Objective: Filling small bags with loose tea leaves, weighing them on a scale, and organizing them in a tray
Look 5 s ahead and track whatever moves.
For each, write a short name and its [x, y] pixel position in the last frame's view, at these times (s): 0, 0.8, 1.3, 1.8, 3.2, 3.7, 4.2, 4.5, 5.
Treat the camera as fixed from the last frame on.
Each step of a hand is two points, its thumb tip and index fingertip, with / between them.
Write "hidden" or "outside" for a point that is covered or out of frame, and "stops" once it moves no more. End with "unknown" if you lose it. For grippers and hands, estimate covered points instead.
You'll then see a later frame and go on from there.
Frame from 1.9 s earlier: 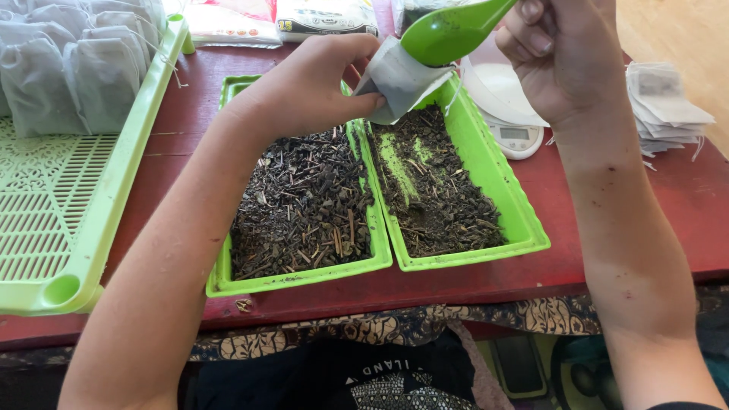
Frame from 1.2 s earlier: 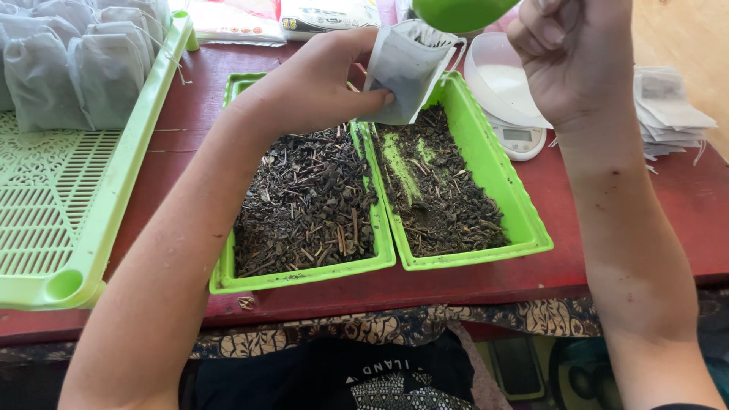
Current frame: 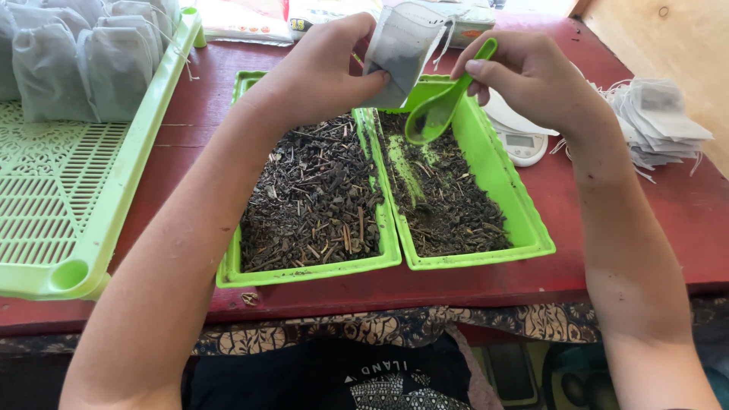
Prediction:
white drawstring tea bag: [402, 52] [402, 59] [402, 60] [402, 63] [409, 65] [415, 68] [403, 53] [392, 45] [392, 46]
green plastic spoon: [447, 100] [440, 142] [445, 175] [450, 186] [506, 25] [480, 13] [487, 60] [490, 83] [429, 136]
left hand: [382, 78]/[375, 65] [383, 84]/[377, 69] [381, 83]/[377, 68] [381, 85]/[376, 71] [377, 79]/[381, 69] [395, 82]/[402, 72] [380, 66]/[404, 49] [369, 58]/[392, 41] [368, 59]/[391, 46]
right hand: [469, 67]/[457, 73] [473, 132]/[444, 134] [478, 152]/[445, 164] [471, 156]/[447, 178] [556, 7]/[561, 25] outside/[526, 24] [596, 0]/[592, 10] [518, 10]/[505, 42] [417, 106]/[431, 99]

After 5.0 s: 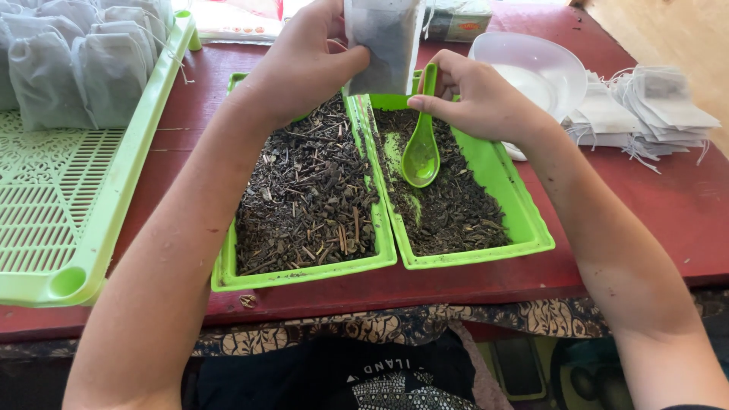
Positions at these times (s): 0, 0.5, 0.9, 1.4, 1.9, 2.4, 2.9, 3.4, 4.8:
white drawstring tea bag: [383, 42] [390, 47] [407, 50] [404, 69] [400, 57] [418, 33] [442, 17] [441, 16] [435, 39]
left hand: [359, 56]/[381, 43] [369, 60]/[391, 36] [385, 56]/[382, 47] [389, 39]/[382, 38] [380, 20]/[372, 25] [379, 12]/[377, 18] [382, 24]/[370, 26] [374, 8]/[369, 21] [389, 45]/[381, 45]
right hand: [412, 102]/[425, 95] [456, 28]/[441, 38] [438, 39]/[444, 39] [430, 45]/[438, 44] [436, 39]/[434, 39] [436, 55]/[426, 27] [465, 22]/[460, 5] [466, 21]/[465, 1] [455, 35]/[457, 1]

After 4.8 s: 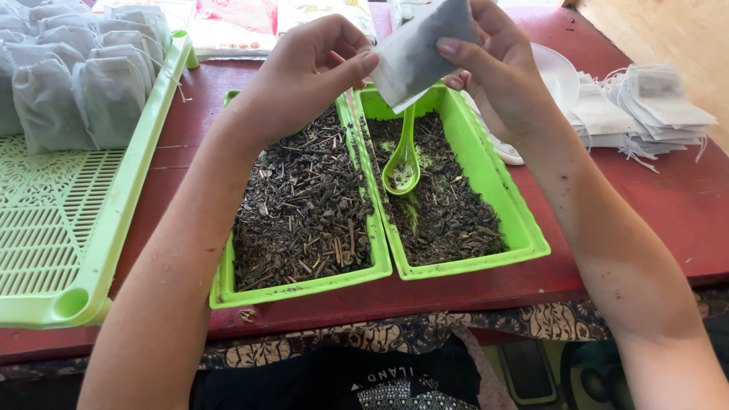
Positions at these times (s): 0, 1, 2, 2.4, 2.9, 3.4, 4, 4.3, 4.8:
white drawstring tea bag: [421, 52] [421, 57] [406, 58] [395, 57] [394, 39] [393, 53] [389, 61] [386, 73] [396, 69]
left hand: [376, 61]/[369, 60] [391, 100]/[403, 33] [376, 65]/[368, 68] [370, 32]/[361, 35] [386, 63]/[381, 51] [382, 70]/[381, 52] [377, 43]/[371, 51] [378, 51]/[367, 61] [392, 87]/[394, 73]
right hand: [442, 48]/[442, 15] [439, 44]/[443, 24] [421, 80]/[435, 56] [414, 81]/[407, 60] [418, 70]/[421, 59] [409, 83]/[401, 55] [407, 82]/[395, 52] [411, 75]/[403, 53] [417, 64]/[410, 46]

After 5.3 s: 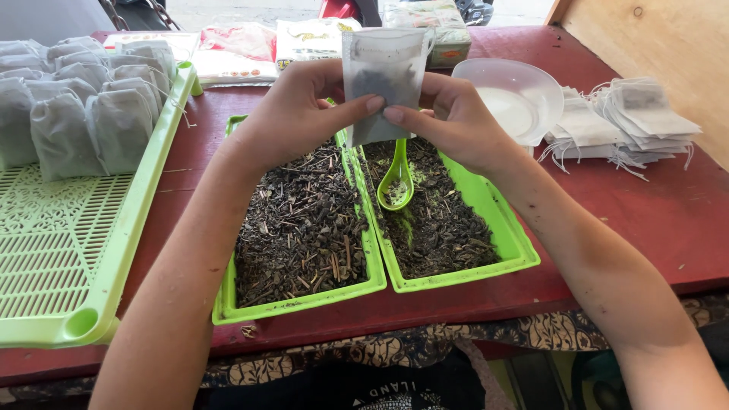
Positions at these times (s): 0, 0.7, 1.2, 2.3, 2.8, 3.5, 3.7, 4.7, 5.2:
white drawstring tea bag: [384, 87] [391, 72] [366, 107] [357, 136] [343, 122] [380, 133] [390, 129] [443, 101] [508, 93]
left hand: [380, 104]/[384, 92] [378, 116]/[382, 115] [381, 91]/[374, 82] [388, 98]/[378, 99] [367, 85]/[357, 86] [402, 95]/[396, 94] [406, 88]/[405, 84] [470, 58]/[460, 61] [540, 36]/[536, 29]
right hand: [389, 116]/[378, 94] [400, 100]/[387, 70] [380, 130]/[374, 114] [400, 87]/[394, 87] [443, 55]/[444, 71] [467, 41]/[471, 56] [486, 30]/[470, 71] [524, 153]/[516, 169] [530, 114]/[528, 130]

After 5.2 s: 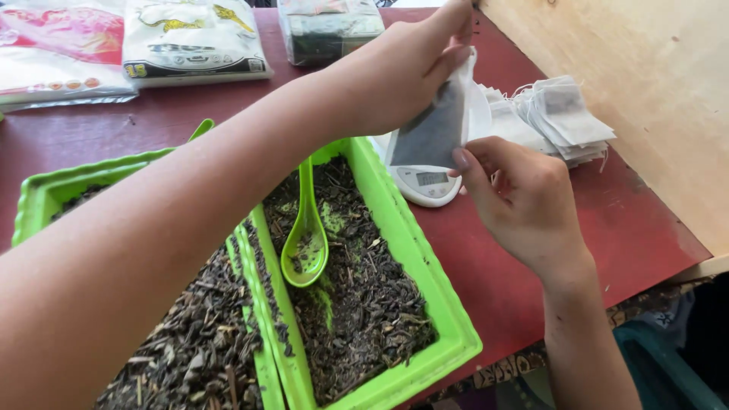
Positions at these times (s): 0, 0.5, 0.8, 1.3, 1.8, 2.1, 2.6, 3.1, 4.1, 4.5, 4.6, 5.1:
white drawstring tea bag: [434, 120] [450, 62] [443, 65] [418, 71] [410, 72] stops
left hand: [467, 51]/[462, 40] outside/[483, 2] [443, 44]/[437, 22] [408, 45]/[403, 43] [400, 46]/[391, 37] [396, 28]/[380, 37] [399, 29]/[378, 37] [401, 24]/[372, 23] [404, 26]/[388, 44] [400, 30]/[387, 46] stops
right hand: [462, 152]/[460, 167] [479, 30]/[483, 10] [454, 38]/[459, 30] [434, 41]/[438, 31] [434, 38]/[431, 27] [448, 26]/[442, 19] [464, 33]/[458, 29] [460, 43]/[456, 40] [450, 54]/[444, 47] [449, 54]/[443, 49] [449, 55]/[443, 49] [457, 48]/[452, 42]

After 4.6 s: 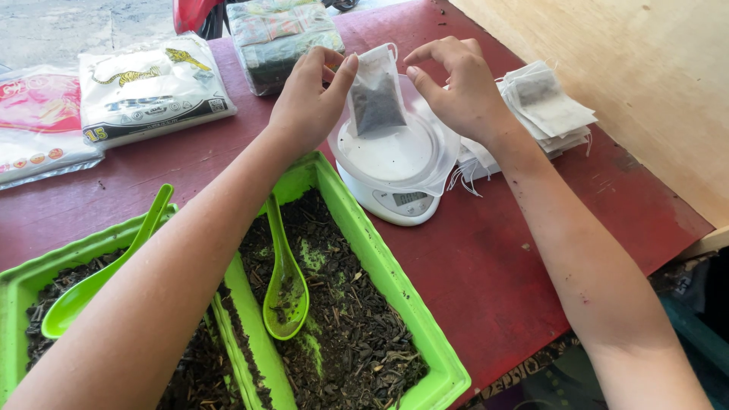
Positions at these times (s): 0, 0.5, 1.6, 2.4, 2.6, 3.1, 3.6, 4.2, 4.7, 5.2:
white drawstring tea bag: [376, 92] [376, 92] [378, 88] [105, 273] [54, 288] [34, 286] outside outside outside outside
left hand: [355, 58]/[346, 73] [354, 59]/[346, 72] [376, 47]/[371, 45] outside outside outside outside outside outside outside
right hand: [411, 72]/[405, 66] [418, 65]/[412, 58] [397, 61]/[402, 51] [114, 152]/[125, 133] [109, 181]/[106, 162] [61, 222]/[47, 166] outside outside outside outside

